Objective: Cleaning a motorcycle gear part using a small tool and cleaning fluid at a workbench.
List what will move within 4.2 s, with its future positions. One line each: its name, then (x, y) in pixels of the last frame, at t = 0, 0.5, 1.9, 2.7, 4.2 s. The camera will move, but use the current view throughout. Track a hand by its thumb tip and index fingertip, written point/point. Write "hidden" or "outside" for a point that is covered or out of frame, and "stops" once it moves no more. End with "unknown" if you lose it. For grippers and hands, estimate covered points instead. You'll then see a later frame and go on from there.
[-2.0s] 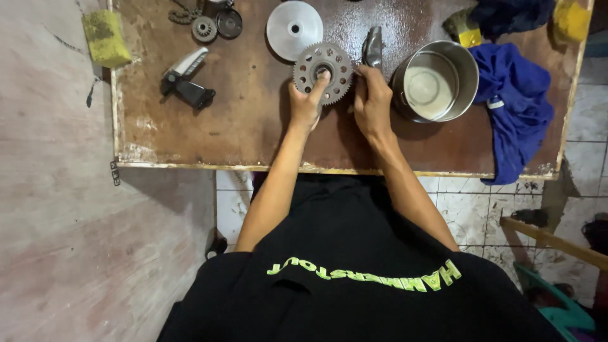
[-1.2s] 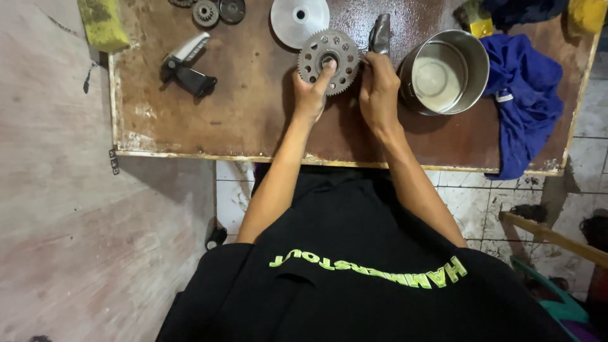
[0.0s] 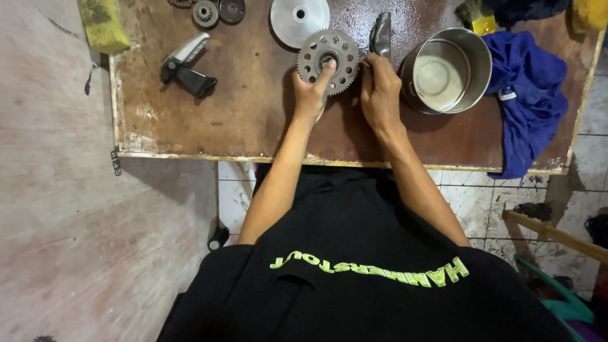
small thin dark cleaning tool: (364, 62) (362, 61) (351, 107) (424, 72) (366, 57)
right hand: (369, 67)/(366, 58) (369, 70)/(368, 59) (354, 109)/(358, 99) (428, 80)/(432, 66) (375, 60)/(374, 49)

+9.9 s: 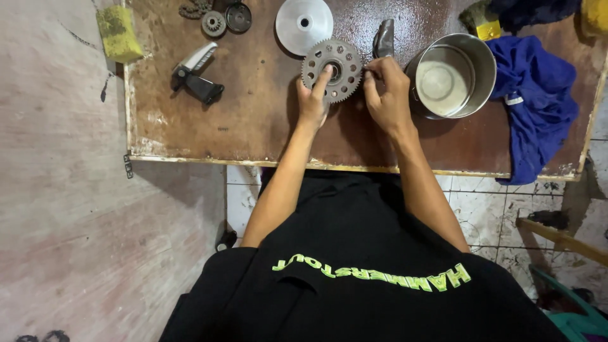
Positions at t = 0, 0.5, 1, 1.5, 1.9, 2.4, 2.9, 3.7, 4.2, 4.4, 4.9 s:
small thin dark cleaning tool: (366, 69) (365, 68) (365, 68) (366, 70) (368, 71) (367, 69) (368, 69) (459, 51) (440, 42) (388, 52) (383, 76)
right hand: (372, 72)/(372, 67) (374, 70)/(373, 65) (375, 71)/(372, 66) (376, 70)/(374, 66) (378, 70)/(377, 65) (377, 69)/(374, 63) (376, 71)/(373, 65) (473, 51)/(475, 41) (440, 52)/(444, 44) (393, 57)/(394, 48) (383, 84)/(383, 71)

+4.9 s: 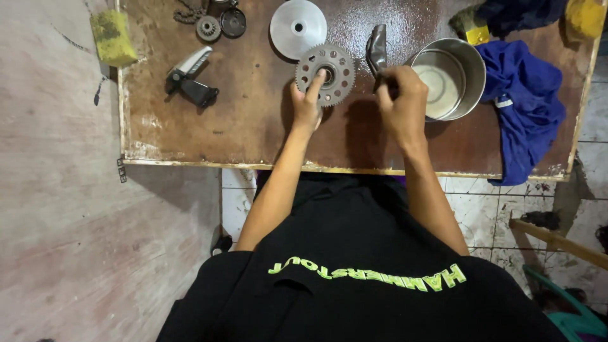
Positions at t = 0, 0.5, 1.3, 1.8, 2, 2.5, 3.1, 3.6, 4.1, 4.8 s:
small thin dark cleaning tool: (378, 80) (374, 75) (367, 66) (365, 64) (360, 63) (358, 64) (358, 70) (360, 71) (362, 72) (364, 76)
right hand: (379, 87)/(379, 75) (361, 79)/(359, 75) (375, 71)/(376, 64) (368, 70)/(369, 61) (366, 68)/(365, 61) (362, 70)/(361, 63) (367, 75)/(362, 62) (368, 75)/(361, 65) (370, 79)/(363, 68) (368, 77)/(365, 70)

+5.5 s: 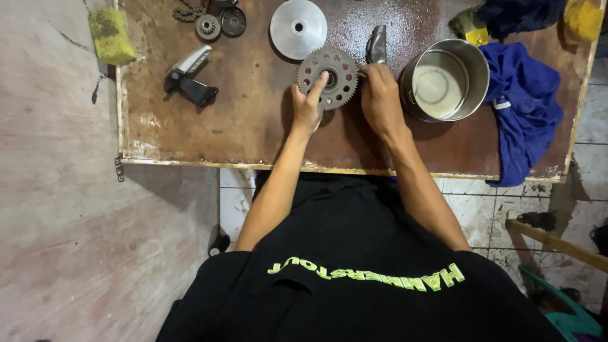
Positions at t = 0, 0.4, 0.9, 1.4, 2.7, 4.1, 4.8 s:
left hand: (324, 75)/(325, 64) (323, 76)/(323, 65) (322, 76)/(322, 64) (313, 71)/(320, 63) (313, 71)/(323, 67) (316, 69)/(324, 65) (321, 65)/(326, 59)

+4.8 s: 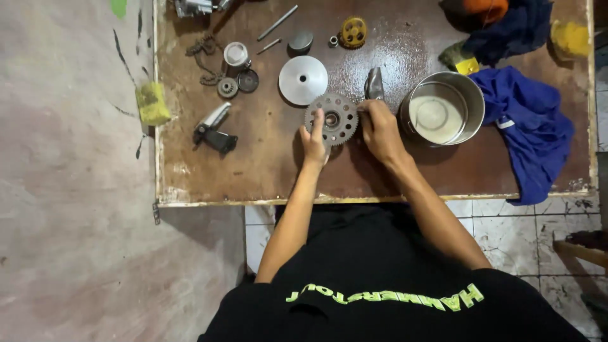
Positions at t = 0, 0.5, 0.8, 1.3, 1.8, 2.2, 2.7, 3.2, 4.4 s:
small thin dark cleaning tool: (360, 109) (360, 112) (359, 111) (356, 110) (356, 113) (355, 111) (354, 113) (353, 113) (429, 106)
right hand: (364, 114)/(361, 108) (364, 119)/(361, 113) (361, 114)/(359, 108) (358, 115)/(357, 105) (358, 116)/(355, 110) (359, 114)/(356, 108) (359, 116)/(355, 110) (356, 117)/(353, 113) (442, 103)/(438, 98)

